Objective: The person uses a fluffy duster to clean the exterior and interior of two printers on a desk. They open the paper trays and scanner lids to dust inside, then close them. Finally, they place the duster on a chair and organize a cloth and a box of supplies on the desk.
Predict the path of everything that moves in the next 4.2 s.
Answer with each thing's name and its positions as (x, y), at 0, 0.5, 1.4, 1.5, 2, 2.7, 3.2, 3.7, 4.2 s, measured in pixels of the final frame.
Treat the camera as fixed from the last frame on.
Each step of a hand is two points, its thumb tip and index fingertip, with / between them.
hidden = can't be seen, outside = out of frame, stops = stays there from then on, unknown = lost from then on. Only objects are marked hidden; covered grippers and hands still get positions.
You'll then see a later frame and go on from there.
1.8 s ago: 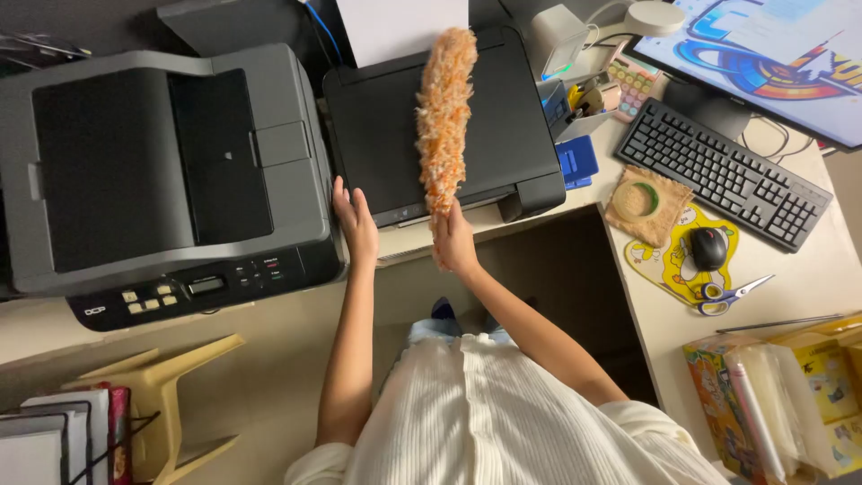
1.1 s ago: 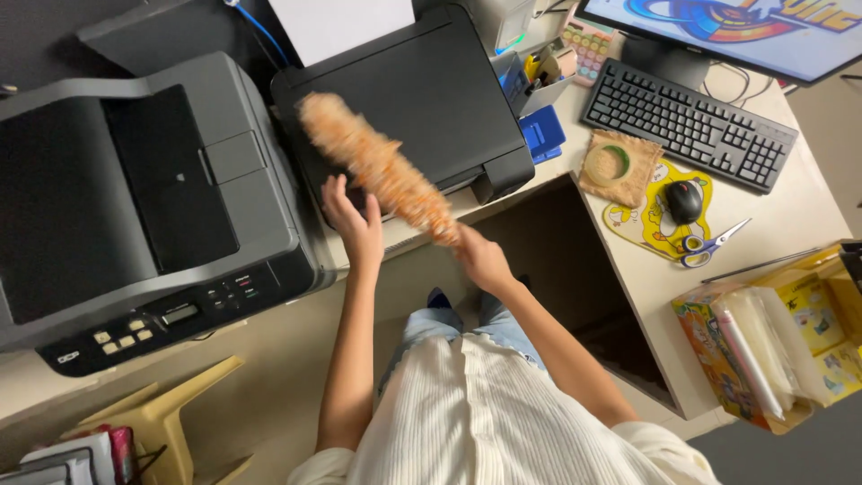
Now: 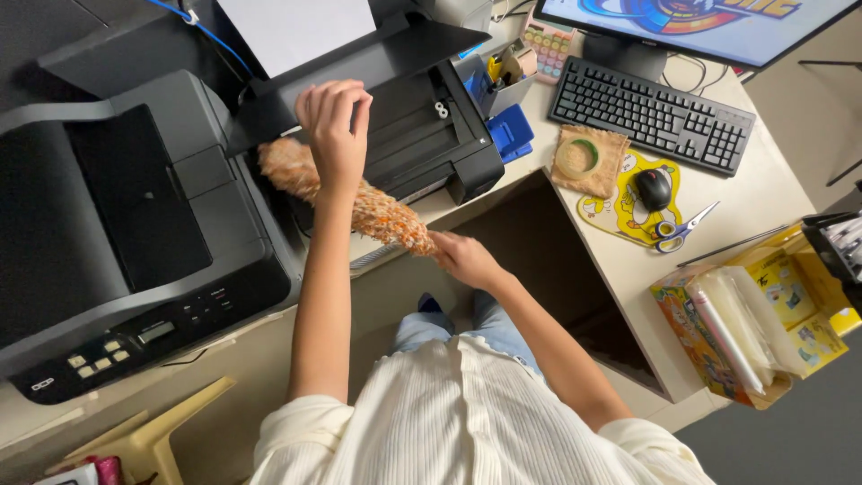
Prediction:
orange and white fluffy duster: (361, 206) (345, 181) (344, 209) (372, 190) (524, 156) (447, 192) (472, 245) (502, 246) (491, 258)
flat black scanner lid: (361, 78) (345, 68) (366, 77) (363, 82) (373, 122) (378, 131) stops
black paper output tray: hidden hidden hidden hidden hidden hidden hidden (425, 213) (422, 231)
left hand: (368, 99)/(360, 101) (309, 101)/(312, 104) (313, 140)/(322, 133) (318, 148)/(327, 144) (355, 195)/(363, 193) (392, 235)/(392, 230) (409, 251)/(406, 244) (392, 222)/(398, 214) (411, 255)/(419, 248)
right hand: (442, 253)/(432, 231) (408, 224)/(402, 210) (415, 248)/(407, 228) (439, 242)/(433, 222) (542, 245)/(543, 225) (526, 265)/(512, 242) (552, 268)/(539, 253) (570, 284)/(560, 269) (571, 294)/(557, 279)

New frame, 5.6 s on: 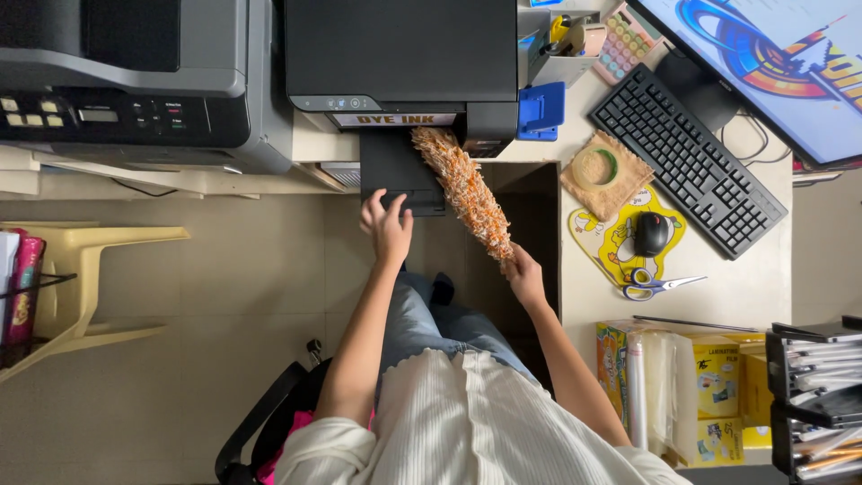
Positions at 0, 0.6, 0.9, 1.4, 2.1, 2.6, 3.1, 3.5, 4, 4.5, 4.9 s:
orange and white fluffy duster: (466, 197) (429, 226) (440, 212) (446, 207) (455, 186) (468, 206) (471, 211) (479, 218) (467, 203) (384, 209) (354, 190)
black paper output tray: (401, 172) (396, 173) (398, 176) (398, 178) (402, 176) (404, 179) (403, 160) (414, 140) (428, 135) hidden hidden
left hand: (402, 210)/(398, 196) (395, 226)/(387, 226) (380, 235)/(366, 232) (369, 233)/(378, 223) (375, 228)/(385, 222) (398, 219)/(399, 218) (403, 182)/(407, 186) (412, 140)/(417, 146) (417, 135)/(423, 136) (364, 185)/(374, 184) (329, 198)/(336, 188)
right hand: (508, 259)/(504, 239) (501, 266)/(495, 256) (515, 249)/(508, 237) (515, 252)/(508, 240) (515, 239)/(508, 225) (527, 272)/(520, 255) (504, 283)/(502, 267) (496, 294)/(498, 276) (467, 276)/(469, 257) (416, 277)/(412, 260) (386, 264)/(379, 249)

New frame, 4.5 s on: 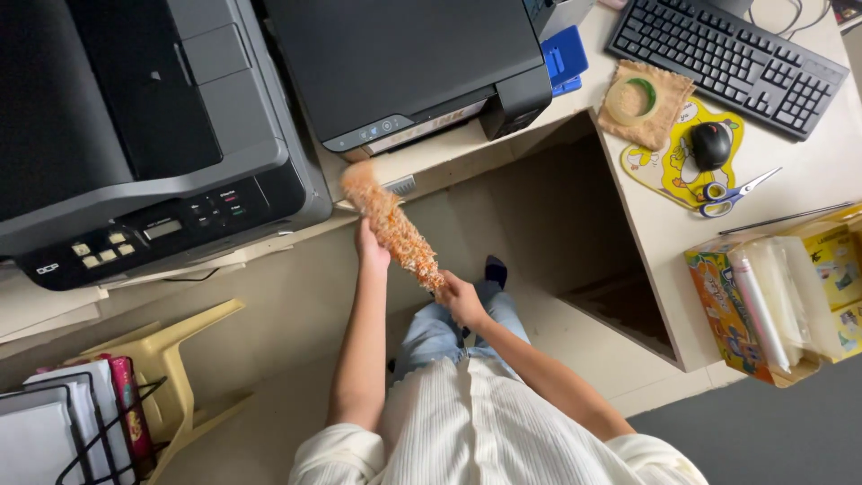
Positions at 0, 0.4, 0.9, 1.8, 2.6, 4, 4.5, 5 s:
orange and white fluffy duster: (396, 230) (363, 222) (324, 164) (393, 171) (503, 122) (551, 141) (556, 124) (567, 116)
small black ink tank cover: (524, 92) (524, 92) (524, 92) (524, 92) (524, 92) (551, 61) (548, 69) (554, 100)
left hand: (367, 212)/(376, 208) (341, 236)/(343, 224) (340, 248)/(320, 227) (377, 222)/(383, 214) (398, 186)/(403, 181) (517, 111)/(493, 67) (508, 112)/(494, 69) (516, 138)/(516, 115)
right hand: (448, 286)/(439, 270) (417, 283)/(405, 271) (338, 197)/(336, 188) (463, 262)/(453, 242) (484, 215)/(488, 196) (573, 227)/(567, 215) (593, 205)/(586, 189) (626, 193)/(616, 186)

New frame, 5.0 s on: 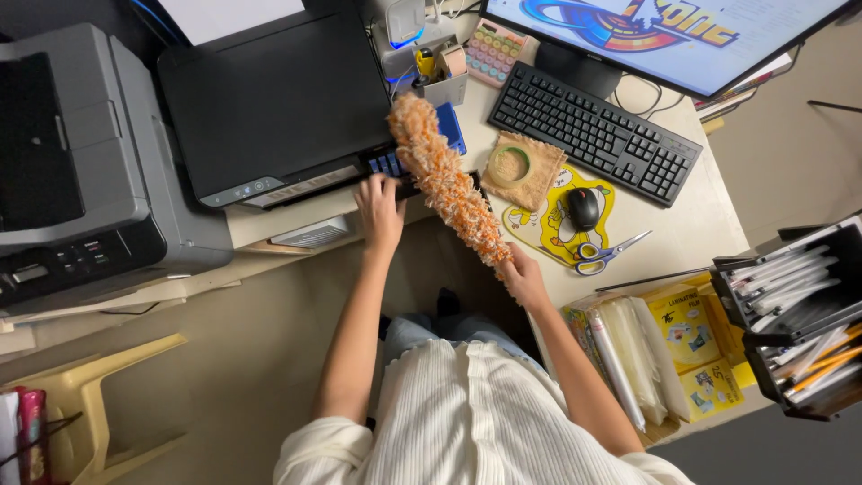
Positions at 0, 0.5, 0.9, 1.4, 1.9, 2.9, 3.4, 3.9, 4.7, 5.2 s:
orange and white fluffy duster: (450, 186) (466, 224) (453, 199) (509, 160) (444, 170) (281, 209) (133, 236) (106, 102) (6, 61) (118, 121)
small black ink tank cover: (396, 186) (390, 211) (386, 205) (393, 186) (388, 160) (367, 174) stops
small gray document support flap: (89, 123) (89, 123) (89, 123) (89, 123) (89, 123) (89, 123) (89, 123) (89, 123) (89, 123) (112, 138)
left hand: (403, 204)/(396, 186) (400, 216)/(366, 193) (405, 211)/(366, 182) (392, 192)/(378, 178) (387, 181)/(382, 161) (249, 250)/(230, 244) (76, 272)/(53, 264) (47, 234)/(20, 224) (86, 150)/(19, 145) (123, 167)/(9, 163)
right hand: (504, 260)/(498, 252) (542, 252)/(543, 246) (532, 239)/(530, 228) (565, 221)/(570, 212) (487, 233)/(483, 222) (383, 257)/(369, 244) (263, 239)/(252, 230) (226, 141)/(216, 124) (159, 60)/(128, 43) (211, 54)/(187, 50)

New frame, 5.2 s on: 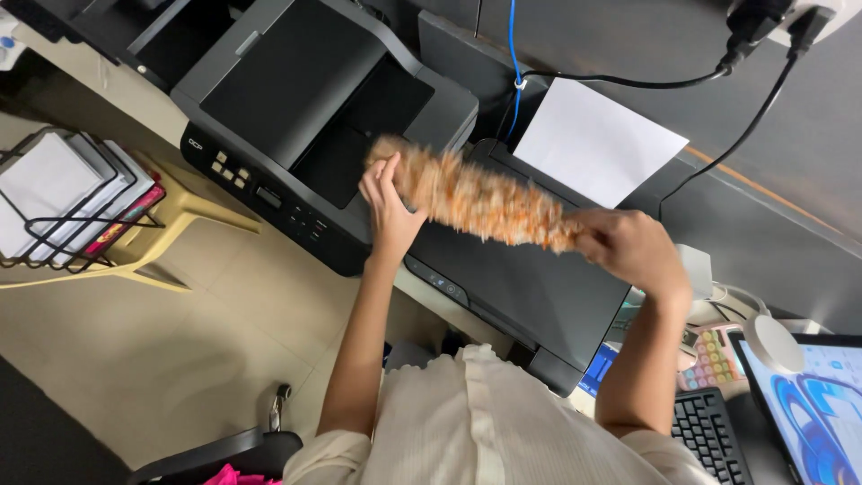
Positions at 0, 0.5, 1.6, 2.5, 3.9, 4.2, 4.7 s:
orange and white fluffy duster: (478, 201) (511, 134) (432, 156) (438, 228) (367, 254) (324, 292) (317, 235)
small gray document support flap: (432, 159) (439, 183) hidden (410, 159) stops
left hand: (433, 199)/(396, 154) (446, 209)/(402, 161) (419, 181)/(388, 152) (384, 211)/(352, 191) (287, 276)/(265, 267) (275, 277)/(253, 270) (260, 293)/(237, 281)
right hand: (580, 237)/(568, 217) (578, 203)/(577, 185) (509, 201)/(503, 182) (528, 255)/(508, 239) (467, 329)/(453, 312) (418, 353)/(395, 327) (391, 319)/(386, 299)

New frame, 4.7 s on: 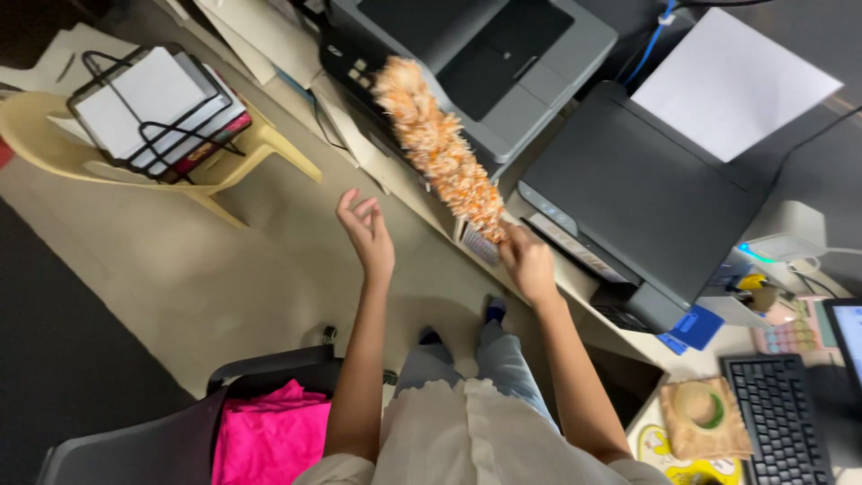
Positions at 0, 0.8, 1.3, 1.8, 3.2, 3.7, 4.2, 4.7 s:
orange and white fluffy duster: (442, 152) (437, 24) outside outside outside outside outside outside
black document feeder cover: (428, 23) (428, 23) (428, 23) (420, 1) (575, 50) (569, 57) (567, 57) (572, 29)
left hand: (373, 205)/(352, 190) (363, 149)/(347, 129) (404, 26)/(395, 4) outside (559, 90)/(558, 23) (528, 105)/(524, 26) (525, 99)/(522, 28) (514, 76)/(522, 64)
right hand: (502, 244)/(499, 224) (511, 97)/(508, 79) outside outside (723, 34)/(726, 23) (706, 25)/(709, 7) (631, 20)/outside outside

